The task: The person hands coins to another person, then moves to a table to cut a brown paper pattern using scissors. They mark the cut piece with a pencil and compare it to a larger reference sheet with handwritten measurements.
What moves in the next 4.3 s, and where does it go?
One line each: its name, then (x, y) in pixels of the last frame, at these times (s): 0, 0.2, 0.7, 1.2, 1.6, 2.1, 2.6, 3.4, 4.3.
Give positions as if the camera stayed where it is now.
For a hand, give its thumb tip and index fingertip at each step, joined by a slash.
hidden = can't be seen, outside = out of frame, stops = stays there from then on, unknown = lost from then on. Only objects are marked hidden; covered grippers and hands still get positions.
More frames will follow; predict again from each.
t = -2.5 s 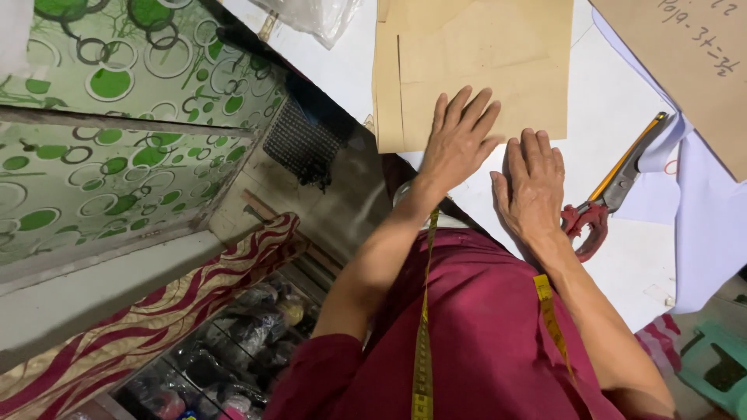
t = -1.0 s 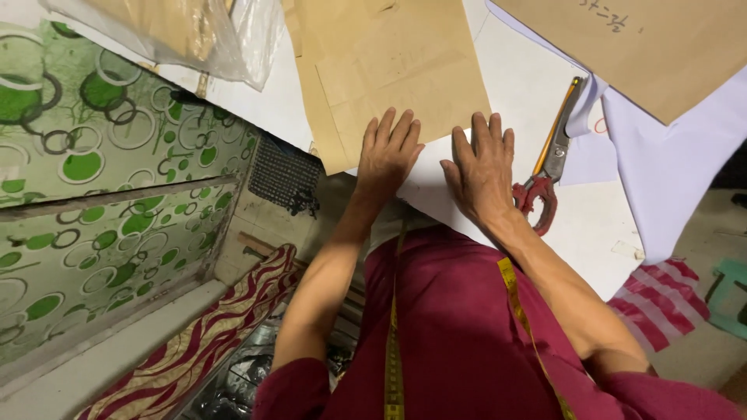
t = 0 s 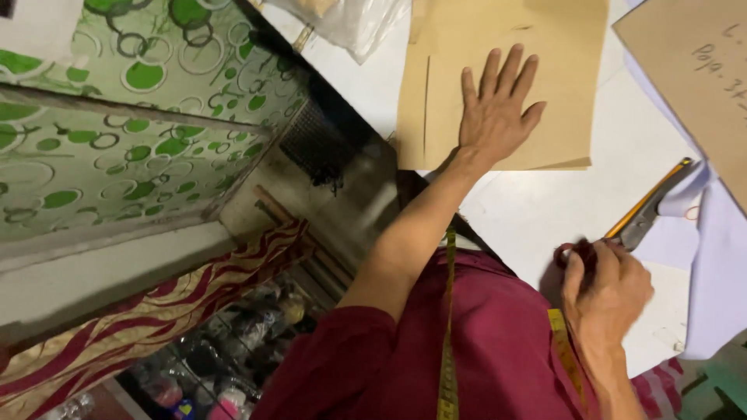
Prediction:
red-handled scissors: (630, 228) (631, 229) (620, 269) (477, 271) (443, 253) (431, 237) (429, 230) (430, 225) (435, 225)
left hand: (544, 103)/(534, 56) (543, 102)/(531, 55) (536, 97)/(520, 57) (495, 139)/(534, 73) (464, 130)/(527, 88) (484, 115)/(513, 109) (479, 117)/(516, 107) (476, 122)/(533, 73) (482, 119)/(540, 63)
right hand: (575, 252)/(591, 240) (572, 264)/(596, 247) (576, 296)/(597, 302) (451, 300)/(459, 293) (422, 277)/(430, 266) (410, 254)/(419, 243) (408, 247)/(418, 237) (404, 228)/(419, 229) (406, 211)/(412, 215)

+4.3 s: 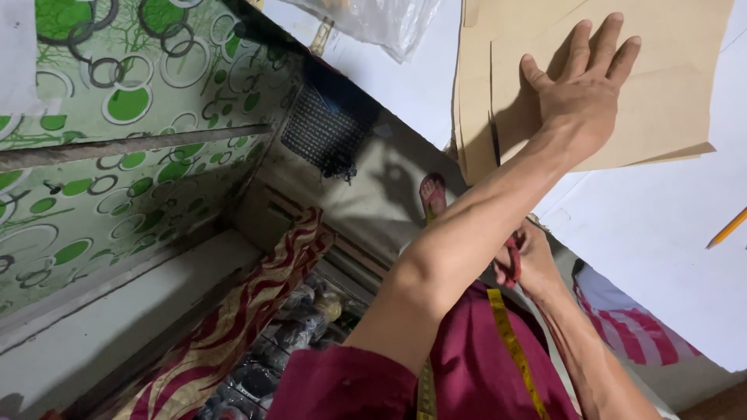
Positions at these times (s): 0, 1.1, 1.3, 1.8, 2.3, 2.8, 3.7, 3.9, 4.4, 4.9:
red-handled scissors: (510, 245) (497, 116) (494, 117) (496, 111) (580, 252) (685, 249) (719, 239) (727, 229) outside (736, 232)
brown paper pattern piece: (619, 99) (639, 88) (641, 85) (654, 85) outside outside outside outside outside outside
left hand: (560, 118)/(635, 38) (550, 124)/(635, 40) (549, 125)/(634, 41) (557, 118)/(636, 42) (553, 141)/(640, 46) (564, 129)/(635, 48) (676, 134)/(672, 64) (654, 127)/(675, 63) (652, 129)/(665, 66) (651, 128)/(668, 65)
right hand: (485, 242)/(492, 246) (512, 225)/(507, 233) (518, 227)/(514, 234) (472, 207)/(470, 216) (567, 291)/(569, 281) (659, 282)/(676, 284) (726, 283)/(696, 276) (719, 272)/(722, 276) outside/(708, 284) outside/(696, 265)

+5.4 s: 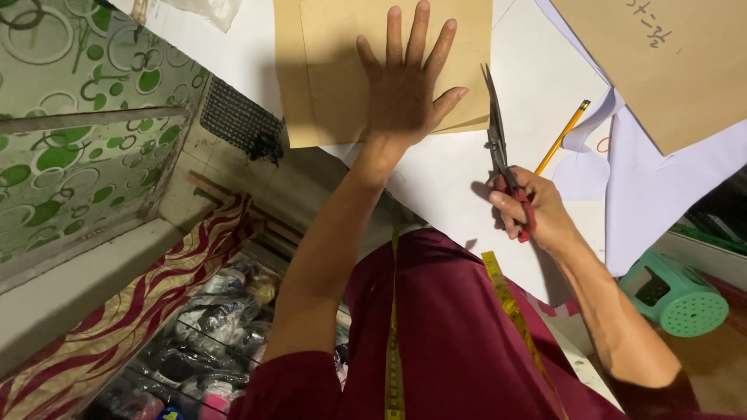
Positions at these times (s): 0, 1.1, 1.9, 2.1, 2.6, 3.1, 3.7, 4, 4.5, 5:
red-handled scissors: (502, 157) (494, 158) (504, 146) (507, 144) (511, 131) (508, 113) (510, 96) (505, 86) (497, 73) (487, 61)
brown paper pattern piece: (399, 68) (398, 73) (400, 74) (400, 72) (397, 69) (393, 62) (396, 59) (396, 58) stops
left hand: (467, 92)/(451, 24) (465, 92)/(451, 25) (466, 91)/(437, 20) (468, 90)/(434, 20) (470, 90)/(435, 17) (456, 80)/(434, 15) (458, 96)/outside (457, 99)/outside (457, 102)/outside (458, 102)/outside
right hand: (488, 196)/(498, 198) (472, 196)/(489, 199) (488, 187)/(502, 188) (493, 185)/(509, 183) (503, 174)/(520, 172) (502, 162)/(522, 161) (508, 145)/(525, 141) (505, 134)/(525, 133) (497, 123)/(518, 119) (484, 111)/(503, 109)

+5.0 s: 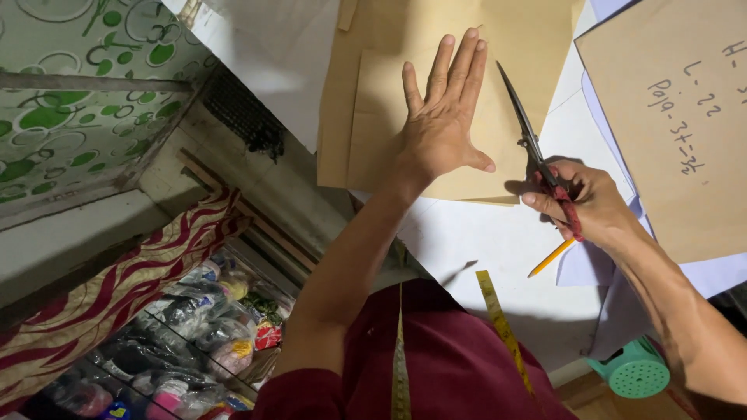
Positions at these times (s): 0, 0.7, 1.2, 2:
red-handled scissors: (535, 152) (526, 140) (519, 128) (519, 118)
right hand: (521, 198)/(540, 200) (512, 186)/(530, 194) (502, 174)/(525, 182) (500, 162)/(516, 160)

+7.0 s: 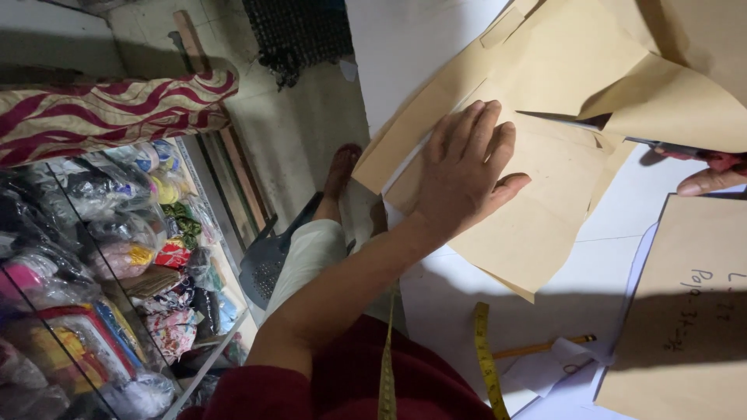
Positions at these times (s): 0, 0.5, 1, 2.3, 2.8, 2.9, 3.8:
red-handled scissors: hidden hidden (621, 177) (545, 178) (597, 227) (607, 246) (523, 280)
brown paper pattern piece: (519, 198) (518, 199) (515, 200) (491, 207) (510, 251) (516, 253) (508, 242)
brown paper sheet (offcut): (601, 58) (601, 58) (601, 58) (601, 58) (601, 58) (601, 58) outside
left hand: (526, 172)/(511, 127) (527, 173)/(510, 127) (482, 145)/(499, 130) (488, 147)/(500, 130) (489, 203)/(508, 184) (494, 205)/(513, 187) outside

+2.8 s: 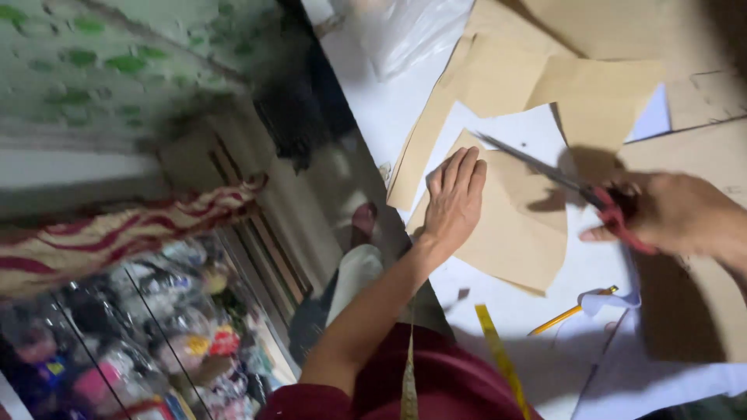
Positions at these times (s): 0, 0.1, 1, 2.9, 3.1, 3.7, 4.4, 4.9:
red-handled scissors: (578, 189) (593, 202) (527, 241) (523, 266) stops
brown paper sheet (offcut): (549, 70) (549, 70) outside outside (235, 15) (248, 137) (332, 148) (396, 383)
left hand: (473, 181)/(482, 163) (478, 182)/(487, 164) outside outside outside (182, 128)/(169, 39) (322, 266)/(361, 248) outside
right hand: (583, 239)/(613, 215) (600, 263)/(623, 219) (521, 265)/(568, 256) unknown

